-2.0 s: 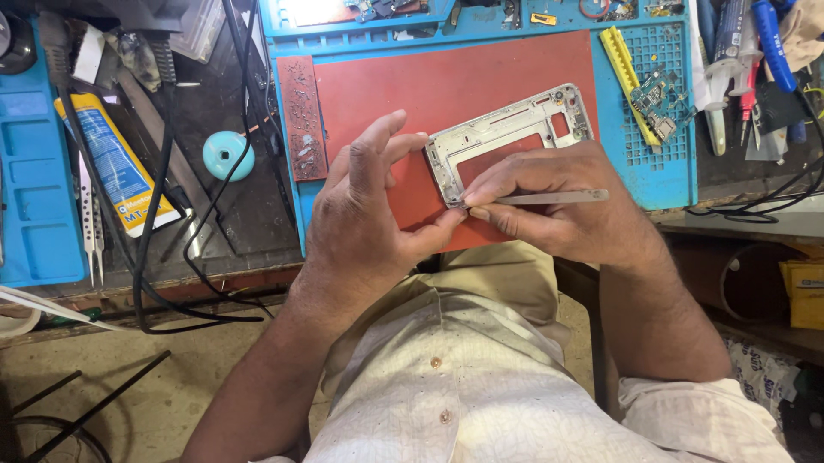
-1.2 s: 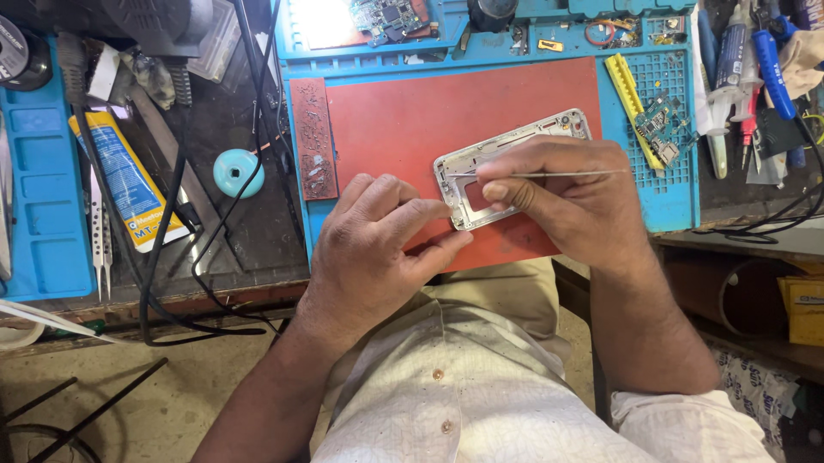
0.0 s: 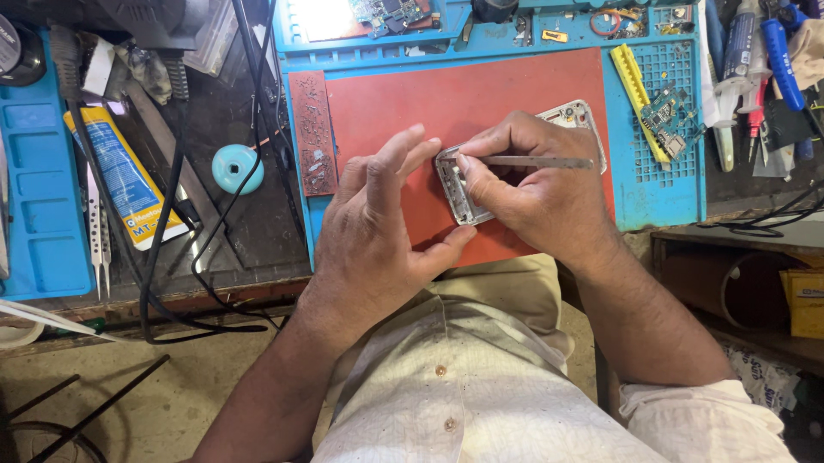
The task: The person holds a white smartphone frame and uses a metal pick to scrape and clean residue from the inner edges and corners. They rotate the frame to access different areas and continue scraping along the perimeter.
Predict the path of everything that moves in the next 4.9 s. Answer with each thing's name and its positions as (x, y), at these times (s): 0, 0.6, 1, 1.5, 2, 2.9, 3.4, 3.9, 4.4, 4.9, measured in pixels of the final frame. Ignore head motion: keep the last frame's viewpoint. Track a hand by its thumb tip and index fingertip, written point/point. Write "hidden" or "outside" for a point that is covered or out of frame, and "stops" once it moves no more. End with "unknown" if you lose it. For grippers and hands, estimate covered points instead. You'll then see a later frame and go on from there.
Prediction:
white smartphone frame: (520, 161) (506, 180) (506, 183) (499, 178) (500, 174) (514, 177) (530, 163) (530, 183) (530, 196) (541, 187)
flat metal pick: (521, 161) (511, 217) (531, 250) (525, 220) (500, 151) (522, 171) (676, 109) (655, 142) (655, 173) (572, 191)
left hand: (469, 233)/(417, 130) (459, 253)/(395, 135) (461, 256)/(397, 142) (452, 250)/(389, 135) (454, 251)/(387, 128) (461, 251)/(445, 237) (475, 235)/(459, 221) (474, 256)/(459, 239) (472, 267)/(455, 255) (491, 272)/(471, 256)
right hand: (465, 159)/(468, 153) (458, 200)/(467, 197) (480, 246)/(483, 240) (469, 231)/(469, 223) (442, 162)/(453, 157) (467, 156)/(480, 159) (603, 89)/(619, 96) (601, 118)/(619, 129) (609, 138)/(630, 151) (517, 193)/(525, 184)

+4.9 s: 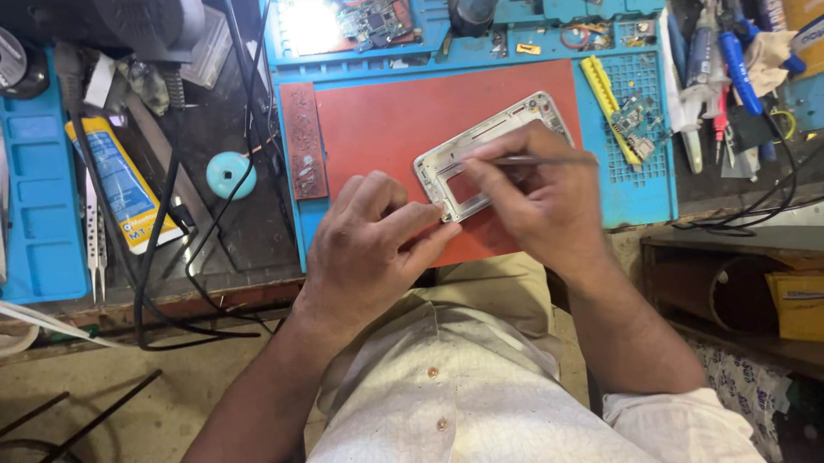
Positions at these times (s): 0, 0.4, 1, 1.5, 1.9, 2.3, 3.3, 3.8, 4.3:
white smartphone frame: (493, 157) (472, 140) (463, 139) (472, 148) (452, 154) (439, 141) (452, 167) (448, 167) (451, 156)
flat metal pick: (521, 161) (481, 142) (463, 131) (475, 134) (544, 114) (552, 96) (441, 212) (453, 205) (454, 183)
left hand: (453, 236)/(434, 222) (436, 216)/(417, 205) (427, 218)/(408, 206) (434, 228)/(413, 218) (417, 231)/(395, 219) (400, 221)/(375, 185) (409, 246)/(328, 126) (412, 242)/(331, 128) (414, 232)/(336, 118)
right hand: (474, 165)/(481, 157) (428, 160)/(439, 154) (411, 150)/(420, 143) (426, 143)/(439, 139) (492, 102)/(505, 108) (505, 77)/(515, 86) (400, 188)/(405, 182) (405, 198)/(407, 191) (404, 180)/(408, 173)

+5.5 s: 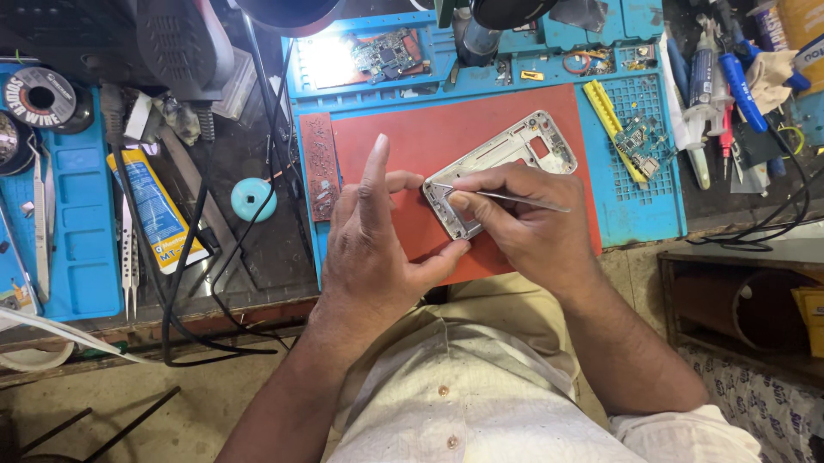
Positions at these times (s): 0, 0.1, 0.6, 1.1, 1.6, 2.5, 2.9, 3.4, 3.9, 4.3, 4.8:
white smartphone frame: (500, 175) (498, 170) (491, 157) (489, 146) (518, 152) (523, 156) (533, 172) (566, 187) (649, 238) (663, 224) (644, 242)
flat metal pick: (502, 197) (504, 192) (491, 177) (480, 158) (504, 167) (623, 104) (604, 138) (663, 157) (648, 177) (689, 159) (712, 169)
left hand: (462, 250)/(382, 138) (462, 246)/(380, 135) (457, 234)/(372, 120) (451, 226)/(428, 186) (478, 233)/(464, 215) (488, 235)/(473, 224) (497, 255)/(474, 243) (528, 270)/(507, 251) (641, 357)/(657, 306) (674, 316)/(677, 274) (674, 331)/(672, 265)
right hand: (461, 198)/(461, 185) (464, 197)/(462, 181) (452, 185)/(444, 165) (447, 171)/(436, 155) (463, 175)/(460, 158) (584, 95)/(585, 79) (586, 122)/(597, 108) (630, 138)/(642, 126) (613, 181)/(619, 162) (652, 165)/(650, 153) (667, 171)/(671, 162)

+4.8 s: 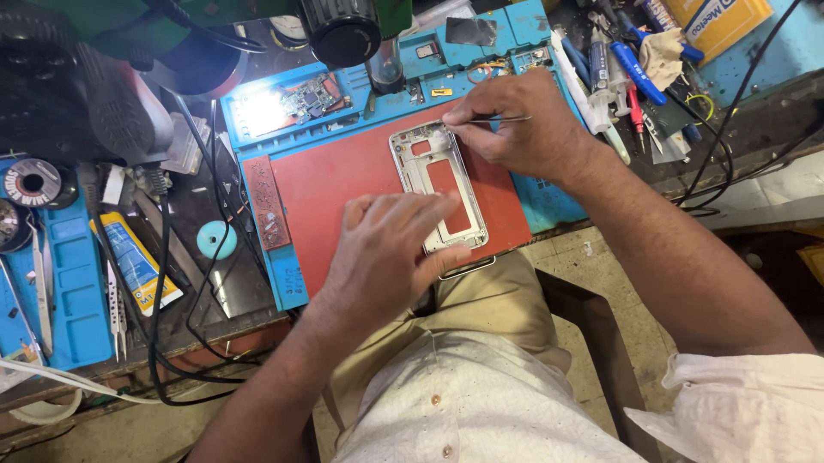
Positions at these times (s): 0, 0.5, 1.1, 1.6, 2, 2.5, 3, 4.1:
white smartphone frame: (438, 188) (463, 203) (452, 212) (445, 206) (441, 220) (397, 196) (351, 180) (377, 163)
flat metal pick: (488, 120) (491, 151) (433, 192) (428, 189) (442, 178) (416, 198) (362, 179) (361, 162)
left hand: (463, 256)/(453, 201) (437, 154)/(435, 126) (407, 227)/(381, 133) (404, 240)/(347, 119) (400, 257)/(343, 134) (381, 248)/(295, 141) (335, 238)/(228, 138) (346, 219)/(252, 110)
right hand: (455, 128)/(454, 120) (466, 156)/(463, 145) (422, 210)/(399, 197) (412, 200)/(397, 189) (414, 190)/(412, 174) (379, 199)/(380, 188) (330, 186)/(324, 175) (329, 167)/(331, 158)

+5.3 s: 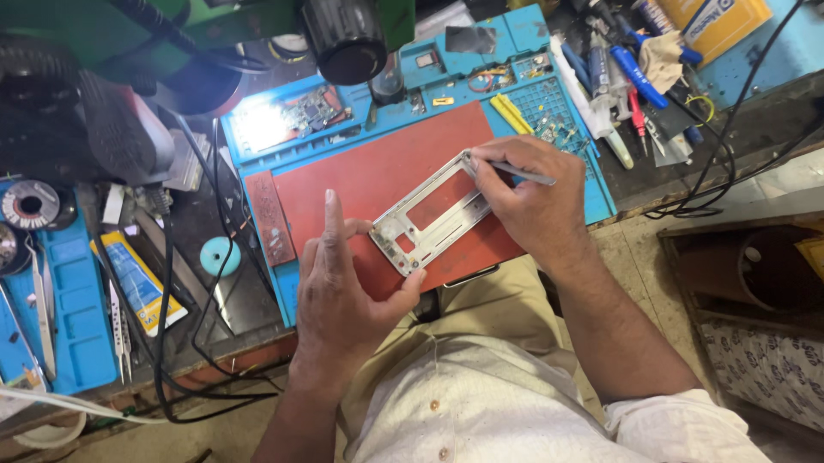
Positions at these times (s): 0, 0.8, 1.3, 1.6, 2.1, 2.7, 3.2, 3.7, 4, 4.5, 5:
white smartphone frame: (435, 213) (422, 223) (425, 223) (429, 214) (433, 202) (432, 209) (429, 213) (432, 208) (435, 205) (432, 200) (440, 193)
flat metal pick: (514, 170) (428, 240) (384, 282) (431, 222) (508, 150) (433, 224) (385, 271) (400, 252) (419, 226) (492, 159) (515, 139)
left hand: (415, 274)/(326, 193) (394, 293)/(304, 205) (383, 291)/(304, 205) (399, 286)/(311, 195) (403, 273)/(320, 182) (402, 280)/(315, 187) (385, 283)/(308, 193) (400, 283)/(316, 186) (403, 280)/(321, 185) (406, 268)/(335, 177) (413, 259)/(379, 190)
right hand: (476, 162)/(477, 151) (407, 222)/(407, 206) (366, 274)/(359, 253) (401, 221)/(403, 212) (470, 145)/(470, 136) (411, 214)/(411, 195) (369, 263)/(362, 239) (373, 251)/(369, 234) (387, 225)/(387, 216) (455, 156)/(456, 145) (478, 134)/(477, 123)

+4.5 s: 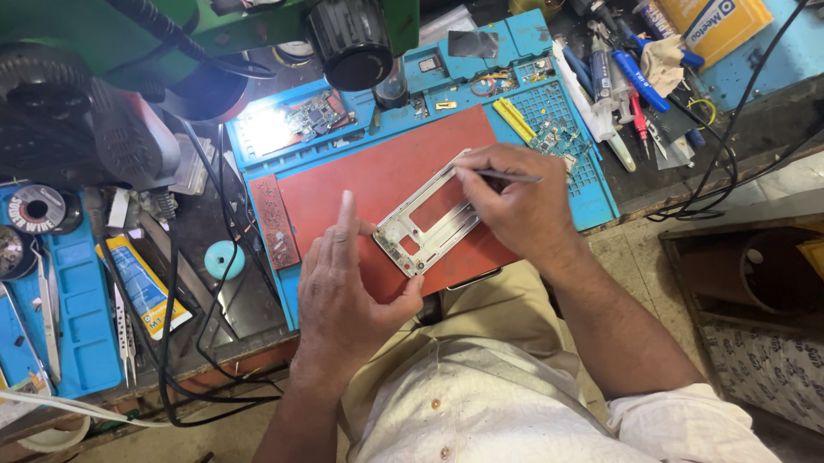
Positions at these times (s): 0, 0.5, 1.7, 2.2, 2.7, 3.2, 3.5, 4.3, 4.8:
white smartphone frame: (439, 213) (445, 208) (447, 220) (450, 218) (472, 211) stops
flat metal pick: (498, 175) (520, 154) (546, 220) (570, 222) (545, 332) (550, 362) (547, 356) (525, 369) (518, 350)
left hand: (414, 281)/(345, 193) (421, 272)/(387, 205) (425, 291)/(387, 226) (427, 288)/(392, 221) (480, 349)/(463, 334) (487, 377)/(476, 366) (486, 377)/(481, 366) (480, 374)/(475, 367) (451, 353)/(452, 345)
right hand: (462, 171)/(463, 160) (485, 149)/(483, 139) (518, 202)/(527, 195) (532, 202)/(537, 191) (496, 345)/(496, 335) (510, 377)/(514, 370) (534, 369)/(537, 361) (504, 378)/(494, 363) (507, 355)/(498, 338)

